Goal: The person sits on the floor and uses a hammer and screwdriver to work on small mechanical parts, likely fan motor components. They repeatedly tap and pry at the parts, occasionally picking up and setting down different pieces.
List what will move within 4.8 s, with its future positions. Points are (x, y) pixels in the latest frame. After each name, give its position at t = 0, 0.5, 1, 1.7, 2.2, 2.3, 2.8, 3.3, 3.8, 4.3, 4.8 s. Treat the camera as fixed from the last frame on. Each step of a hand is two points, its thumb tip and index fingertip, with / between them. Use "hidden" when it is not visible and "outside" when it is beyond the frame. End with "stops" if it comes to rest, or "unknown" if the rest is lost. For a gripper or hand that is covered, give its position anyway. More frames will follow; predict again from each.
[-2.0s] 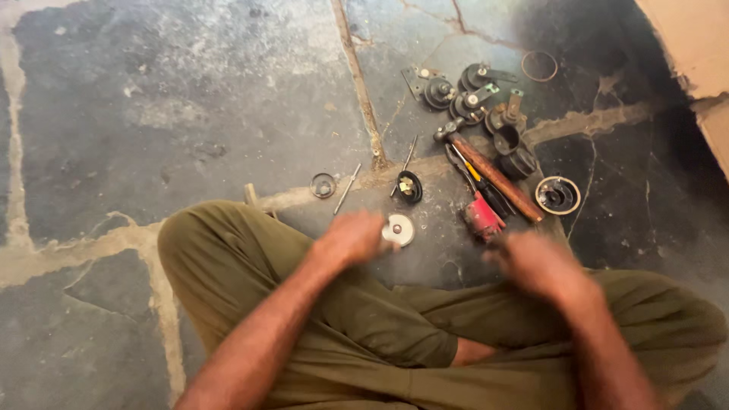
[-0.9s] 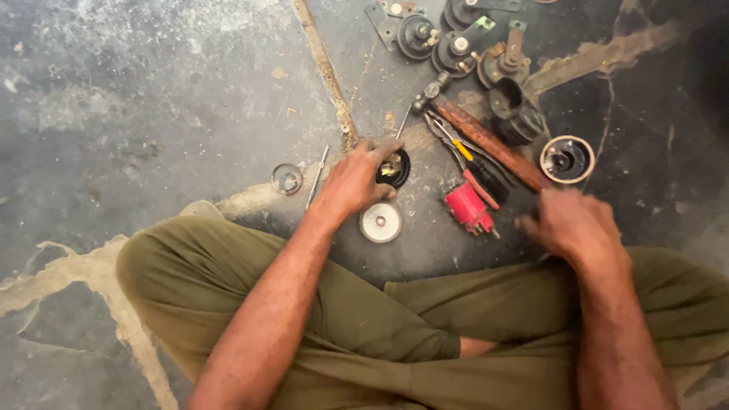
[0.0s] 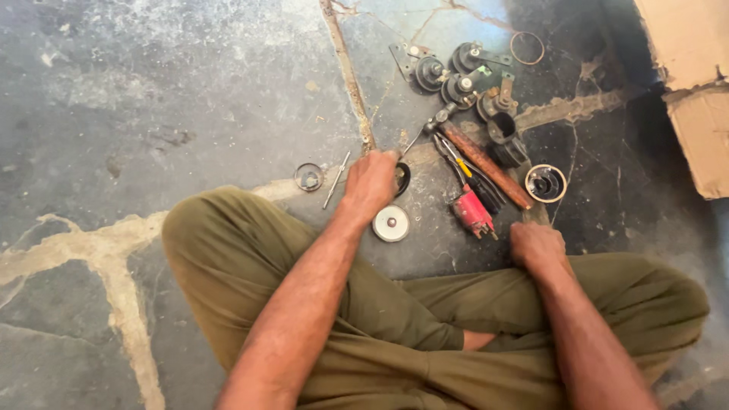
yellow and black screwdriver: (473, 180) (473, 180) (473, 180) (477, 171) (497, 161) (504, 157) (514, 156) (455, 176) (482, 163) (473, 178) (442, 198)
left hand: (385, 175)/(395, 163) (390, 171)/(399, 154) (401, 169)/(404, 157) (400, 166)/(406, 163) (407, 181)/(405, 165) (406, 199)/(405, 162) (402, 180)/(403, 157) (402, 181)/(413, 161) (392, 180)/(411, 159) (388, 177)/(406, 158) (384, 178)/(400, 159)
right hand: (511, 242)/(520, 236) (452, 219)/(474, 196) (477, 193)/(478, 182) (485, 191)/(494, 183) (502, 172)/(509, 165) (509, 165)/(518, 159) (531, 160)/(546, 158) (459, 186)/(481, 172) (491, 177)/(503, 168) (482, 195)/(484, 174) (455, 226)/(444, 202)

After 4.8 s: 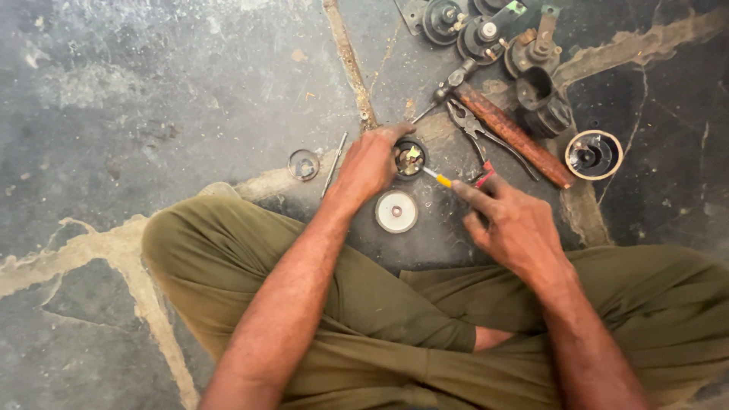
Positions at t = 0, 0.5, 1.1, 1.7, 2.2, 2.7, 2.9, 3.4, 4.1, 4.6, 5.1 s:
black round housing with brass contacts: (409, 158) (409, 158) (420, 156) (435, 149) (441, 151) (425, 149) (418, 147) (431, 140) stops
yellow and black screwdriver: (451, 187) (443, 186) (452, 189) (477, 185) (476, 185) (443, 186) (426, 187) (463, 191) (460, 201) stops
wooden-handled hammer: (507, 130) (507, 130) (507, 130) (507, 130) (507, 130) (507, 130) (507, 130) (507, 130) (507, 130) (514, 93) (587, 134)
steel punch rod: (423, 114) (423, 114) (423, 114) (423, 114) (423, 114) (423, 114) (423, 114) (423, 114) (430, 109) (418, 83) (417, 91)
left hand: (389, 154)/(409, 128) (389, 152)/(412, 130) (402, 156)/(424, 136) (422, 149)/(434, 140) (429, 154)/(438, 145) (375, 134)/(378, 128) (402, 143)/(404, 136) (423, 130)/(423, 116) (393, 124)/(393, 119) (422, 66)/(414, 63) (425, 82)/(426, 68)
right hand: (471, 216)/(457, 186) (459, 226)/(448, 189) (491, 227)/(463, 193) (497, 200)/(477, 186) (488, 184)/(478, 164) (426, 158)/(424, 134) (430, 191)/(432, 167) (465, 207)/(477, 189) (511, 163)/(523, 149) (511, 112)/(534, 86) (580, 100)/(590, 101)

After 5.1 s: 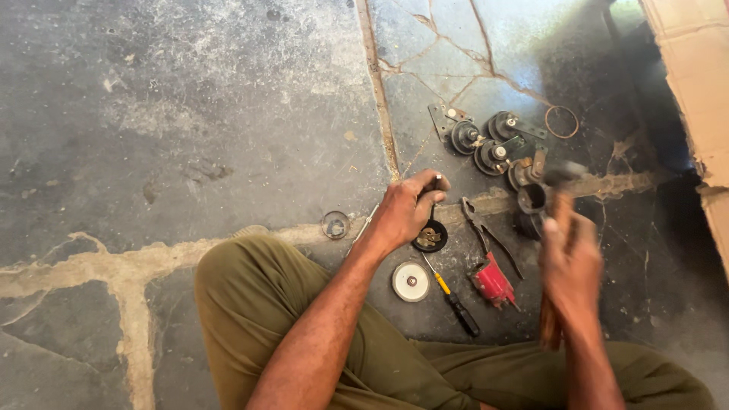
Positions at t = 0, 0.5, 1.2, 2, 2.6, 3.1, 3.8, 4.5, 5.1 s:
black round housing with brass contacts: (429, 237) (429, 237) (429, 237) (434, 225) (447, 248) (451, 245) (446, 248) (441, 245) (445, 204)
yellow and black screwdriver: (450, 295) (450, 295) (450, 295) (450, 295) (450, 295) (450, 292) (497, 289) (491, 284) (501, 272)
wooden-handled hammer: (556, 251) (529, 310) (502, 314) (497, 302) (517, 259) (551, 251) stops
steel punch rod: (434, 198) (434, 207) (423, 196) (417, 196) (443, 219) (407, 192) (422, 204) (422, 204) hidden
left hand: (440, 193)/(441, 183) (441, 212)/(444, 201) (439, 196)/(440, 185) (434, 200)/(429, 199) (456, 231)/(451, 227) (421, 212)/(409, 206) (434, 253)/(458, 224) (439, 255)/(454, 226) (418, 177)/(456, 181)
right hand: (549, 224)/(554, 226) (549, 270)/(533, 265) (508, 270)/(489, 270) (495, 259)/(483, 271) (499, 251)/(522, 218) (456, 314)/(466, 295) (504, 312)/(503, 286) (495, 301)/(496, 285) (503, 284)/(507, 264)

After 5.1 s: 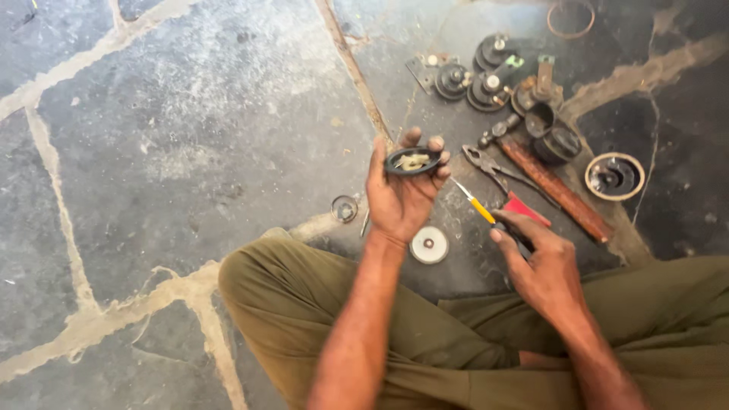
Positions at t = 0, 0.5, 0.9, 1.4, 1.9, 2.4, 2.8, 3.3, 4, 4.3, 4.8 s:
black round housing with brass contacts: (412, 162) (403, 176) (404, 177) (411, 174) (414, 173) (419, 173) (419, 170) (425, 174) (434, 173) (427, 173) (409, 178)
yellow and black screwdriver: (491, 220) (428, 235) (415, 223) (415, 220) (418, 211) (425, 223) (427, 217) (440, 227) (433, 218) (431, 220) (425, 227)
left hand: (375, 142)/(415, 135) (377, 152)/(392, 153) (373, 147)/(391, 155) (385, 146)/(398, 152) (386, 151)/(397, 155) (390, 146)/(408, 148) (393, 151)/(402, 153) (398, 149)/(415, 148) (412, 149)/(425, 153) (406, 149)/(419, 149) (380, 156)/(397, 154)
right hand: (497, 231)/(502, 209) (450, 269)/(442, 231) (442, 264)/(434, 228) (442, 257)/(437, 222) (438, 251)/(433, 217) (451, 257)/(448, 223) (448, 261)/(444, 222) (467, 266)/(465, 233) (457, 257)/(450, 225) (454, 263)/(447, 230) (452, 276)/(436, 238)

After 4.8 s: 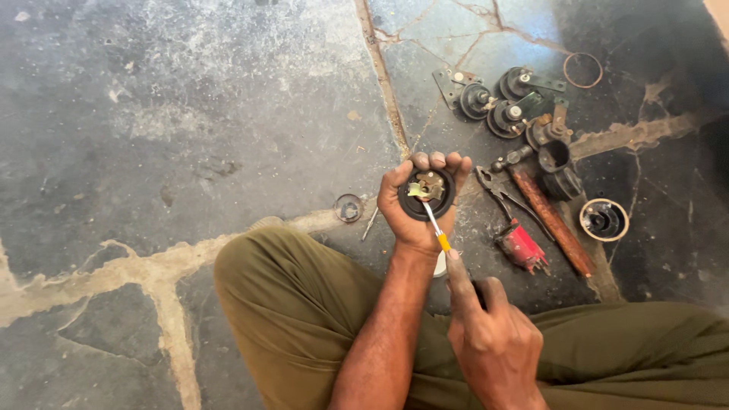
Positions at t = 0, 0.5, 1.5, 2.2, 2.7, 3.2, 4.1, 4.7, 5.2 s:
black round housing with brass contacts: (426, 192) (433, 207) (470, 199) (466, 187) (473, 181) (439, 187) (422, 189) (431, 191) (440, 195)
yellow and black screwdriver: (444, 244) (452, 273) (515, 225) (500, 240) (517, 238) (483, 240) (451, 237) (469, 243) (476, 242)
left hand: (403, 167)/(422, 167) (408, 186)/(435, 187) (431, 146)/(504, 162) (447, 150)/(492, 160) (457, 160)/(495, 155) (424, 155)/(453, 164) (407, 162)/(423, 163) (409, 155)/(434, 165) (425, 160)/(452, 175)
right hand: (458, 294)/(454, 255) (454, 298)/(464, 260) (543, 272)/(527, 234) (514, 270)/(511, 235) (534, 264)/(532, 231) (500, 260)/(495, 233) (464, 270)/(464, 236) (486, 286)/(484, 250) (497, 271)/(493, 242)

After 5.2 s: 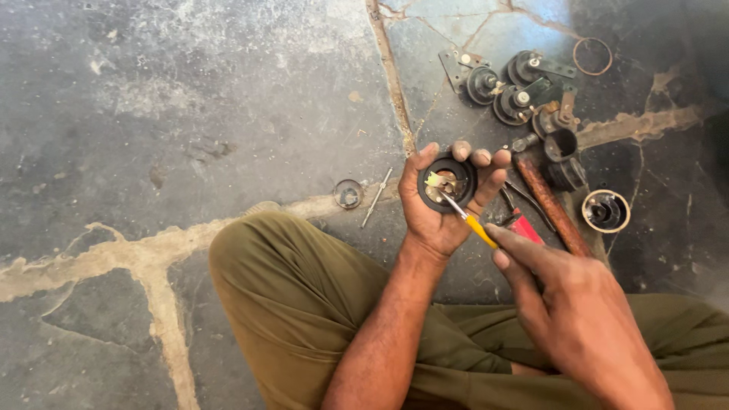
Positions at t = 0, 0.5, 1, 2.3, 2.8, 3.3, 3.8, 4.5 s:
yellow and black screwdriver: (483, 233) (473, 221) (449, 227) (488, 232) (477, 216) (493, 233) (467, 238) (466, 262)
left hand: (432, 147)/(460, 163) (430, 149)/(463, 158) (423, 147)/(446, 154) (428, 152)/(451, 167) (420, 155)/(443, 154) (436, 148)/(464, 164) (421, 151)/(439, 156) (411, 162)/(441, 161)
right hand: (504, 263)/(500, 233) (487, 241)/(487, 225) (458, 266)/(462, 229) (505, 257)/(506, 229) (490, 242)/(490, 213) (505, 262)/(504, 237) (480, 265)/(482, 236) (463, 292)/(470, 255)

